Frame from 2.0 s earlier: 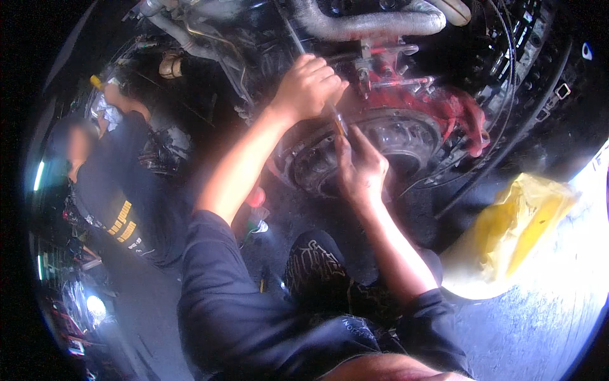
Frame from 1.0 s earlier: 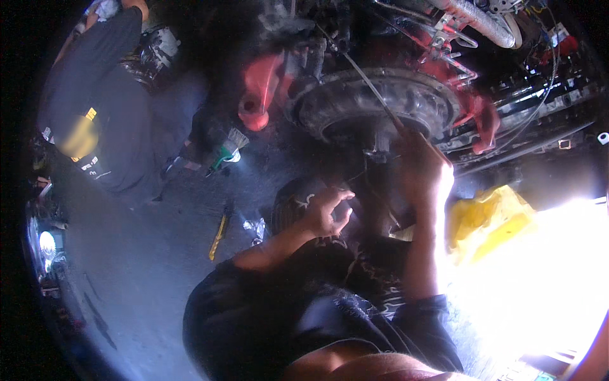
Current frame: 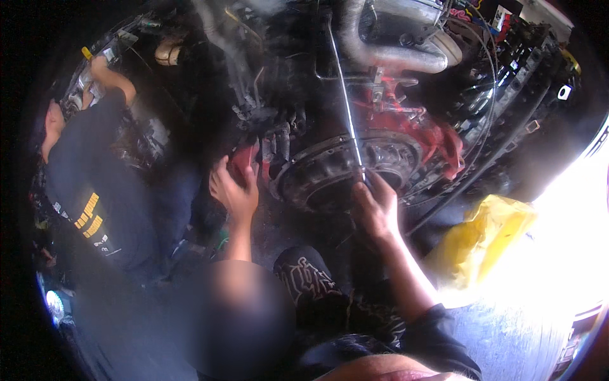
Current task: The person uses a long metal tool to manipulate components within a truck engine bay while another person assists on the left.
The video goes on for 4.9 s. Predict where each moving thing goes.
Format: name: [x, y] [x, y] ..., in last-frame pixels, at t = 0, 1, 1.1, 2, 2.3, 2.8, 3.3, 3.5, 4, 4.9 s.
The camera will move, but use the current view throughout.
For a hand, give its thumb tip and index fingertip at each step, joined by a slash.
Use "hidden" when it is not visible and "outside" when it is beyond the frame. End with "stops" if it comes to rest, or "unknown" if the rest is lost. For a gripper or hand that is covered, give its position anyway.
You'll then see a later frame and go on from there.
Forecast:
long metal spray wand: [348, 112] [341, 101] [338, 103] [361, 108] [354, 109] [353, 114] [363, 93] [349, 108] [354, 92] [339, 110]
left hand: [252, 170]/[233, 160] [258, 162]/[226, 150] [258, 162]/[226, 151] [256, 161]/[228, 150] [257, 161]/[230, 150] [257, 160]/[230, 149] [259, 160]/[232, 149] [255, 161]/[229, 150] [259, 161]/[234, 149] [250, 155]/[221, 146]
right hand: [357, 183]/[360, 170] [325, 154]/[324, 155] [328, 153]/[328, 154] [352, 159]/[351, 161] [347, 154]/[346, 161] [344, 168]/[345, 171] [357, 147]/[361, 155] [341, 155]/[346, 159] [347, 145]/[351, 145] [330, 151]/[325, 155]

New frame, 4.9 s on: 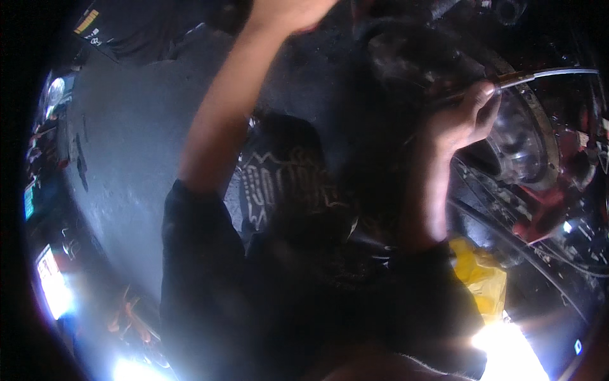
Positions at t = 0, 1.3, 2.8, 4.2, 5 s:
left hand: outside outside [526, 110]/[528, 98] [511, 75]/[515, 62] [521, 62]/[521, 49]
right hand: [489, 83]/[472, 74] [460, 113]/[449, 100] [523, 102]/[496, 89] [507, 71]/[487, 49] [513, 47]/[503, 38]

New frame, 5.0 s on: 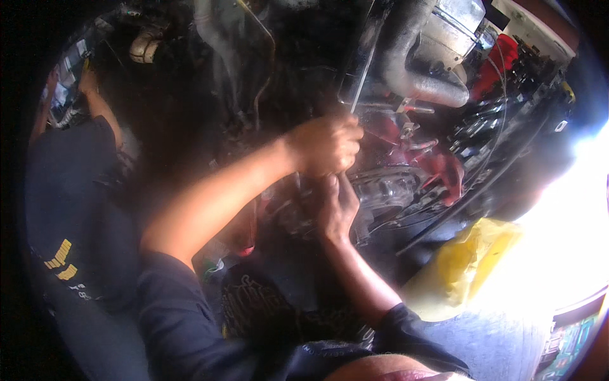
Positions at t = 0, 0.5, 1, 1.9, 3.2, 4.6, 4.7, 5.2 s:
long metal spray wand: [356, 103] [351, 102] [359, 105] [366, 99] [357, 116] [361, 113] [361, 113] [355, 108]
left hand: [341, 164]/[336, 158] [348, 168]/[342, 159] [357, 172]/[351, 165] [362, 162]/[355, 154] [350, 170]/[345, 167] [341, 176]/[339, 171] [341, 176]/[338, 171] [325, 176]/[326, 167]
right hand: [331, 172]/[326, 163] [340, 171]/[333, 167] [344, 183]/[348, 172] [350, 171]/[354, 158] [341, 182]/[338, 172] [342, 184]/[325, 193] [342, 184]/[325, 193] [329, 182]/[310, 180]

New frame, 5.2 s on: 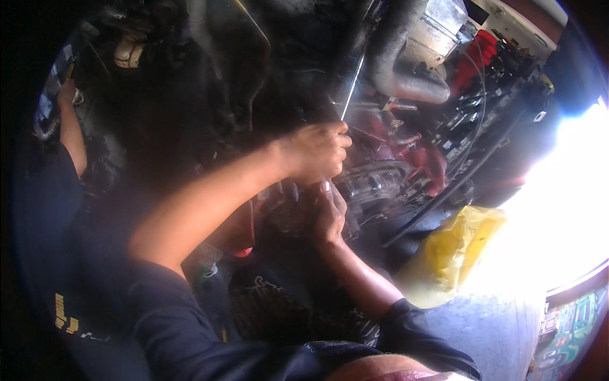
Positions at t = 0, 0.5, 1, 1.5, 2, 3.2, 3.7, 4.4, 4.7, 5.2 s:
long metal spray wand: [345, 109] [342, 108] [346, 101] [361, 93] [398, 154] [410, 265] hidden hidden hidden [477, 261]
left hand: [319, 174]/[319, 165] [315, 173]/[315, 165] [324, 171]/[321, 162] [341, 159]/[339, 152] [324, 250]/[342, 225] [314, 290]/[313, 278] [317, 288]/[314, 277] [318, 286]/[317, 273] [326, 293]/[325, 280] [353, 299]/[351, 287]
right hand: [325, 180]/[305, 179] [319, 177]/[301, 173] [325, 170]/[309, 173] [344, 165]/[333, 160] [380, 218]/[378, 205] [386, 301]/[388, 302] [377, 311]/[378, 311] [376, 330]/[375, 328] [377, 356]/[376, 352] [447, 313]/[454, 302]

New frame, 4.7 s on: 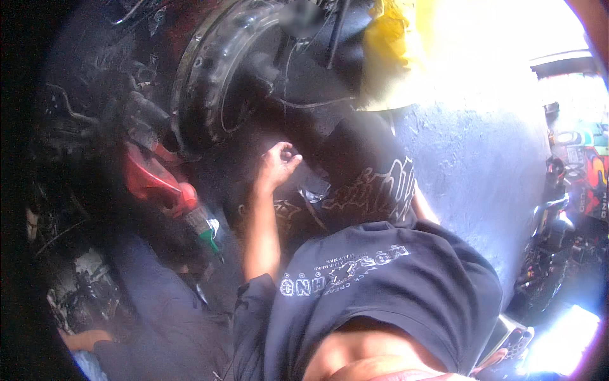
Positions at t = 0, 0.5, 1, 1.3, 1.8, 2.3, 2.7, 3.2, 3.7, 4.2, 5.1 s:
long metal spray wand: hidden [433, 33] outside [227, 4] outside [202, 6] [204, 12] outside [183, 4] [183, 9] [193, 4]
left hand: [299, 158]/[289, 148] [330, 143]/[320, 133] [299, 127]/[286, 124] [296, 136]/[280, 133] [271, 151]/[250, 148] [232, 15]/[231, 32] [221, 7]/[230, 23] [204, 1]/outside [189, 3]/[208, 8] [196, 13]/[213, 16] [201, 15]/[215, 24]
right hand: [400, 179]/[396, 175] [436, 103]/[436, 88] [293, 55]/[290, 50] [278, 58]/[272, 52] [267, 27]/[260, 18] [290, 52]/[274, 50] [301, 76]/[279, 20] [275, 47]/[263, 19] [256, 55]/[247, 29] [251, 68]/[244, 38] [251, 62]/[249, 47]

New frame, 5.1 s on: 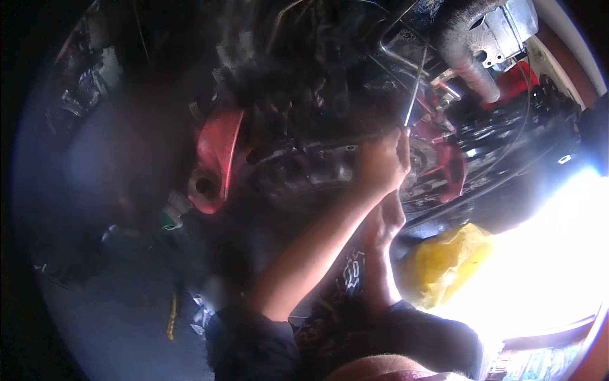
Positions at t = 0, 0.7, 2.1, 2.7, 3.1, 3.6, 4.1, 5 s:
long metal spray wand: [409, 114] [414, 93] [405, 113] [411, 105] [413, 102] [414, 86] [409, 87] [409, 94]
left hand: [407, 131]/[400, 147] [412, 106]/[406, 126] [401, 131]/[395, 144] [407, 121]/[400, 136] [414, 118]/[405, 133] [416, 102]/[406, 119] [411, 106]/[400, 121] [411, 106]/[403, 122]
right hand: [376, 197]/[382, 184] [382, 184]/[390, 164] [369, 201]/[377, 187] [371, 188]/[389, 165] [373, 183]/[387, 165] [366, 179]/[387, 154] [364, 183]/[382, 157] [374, 181]/[392, 154]

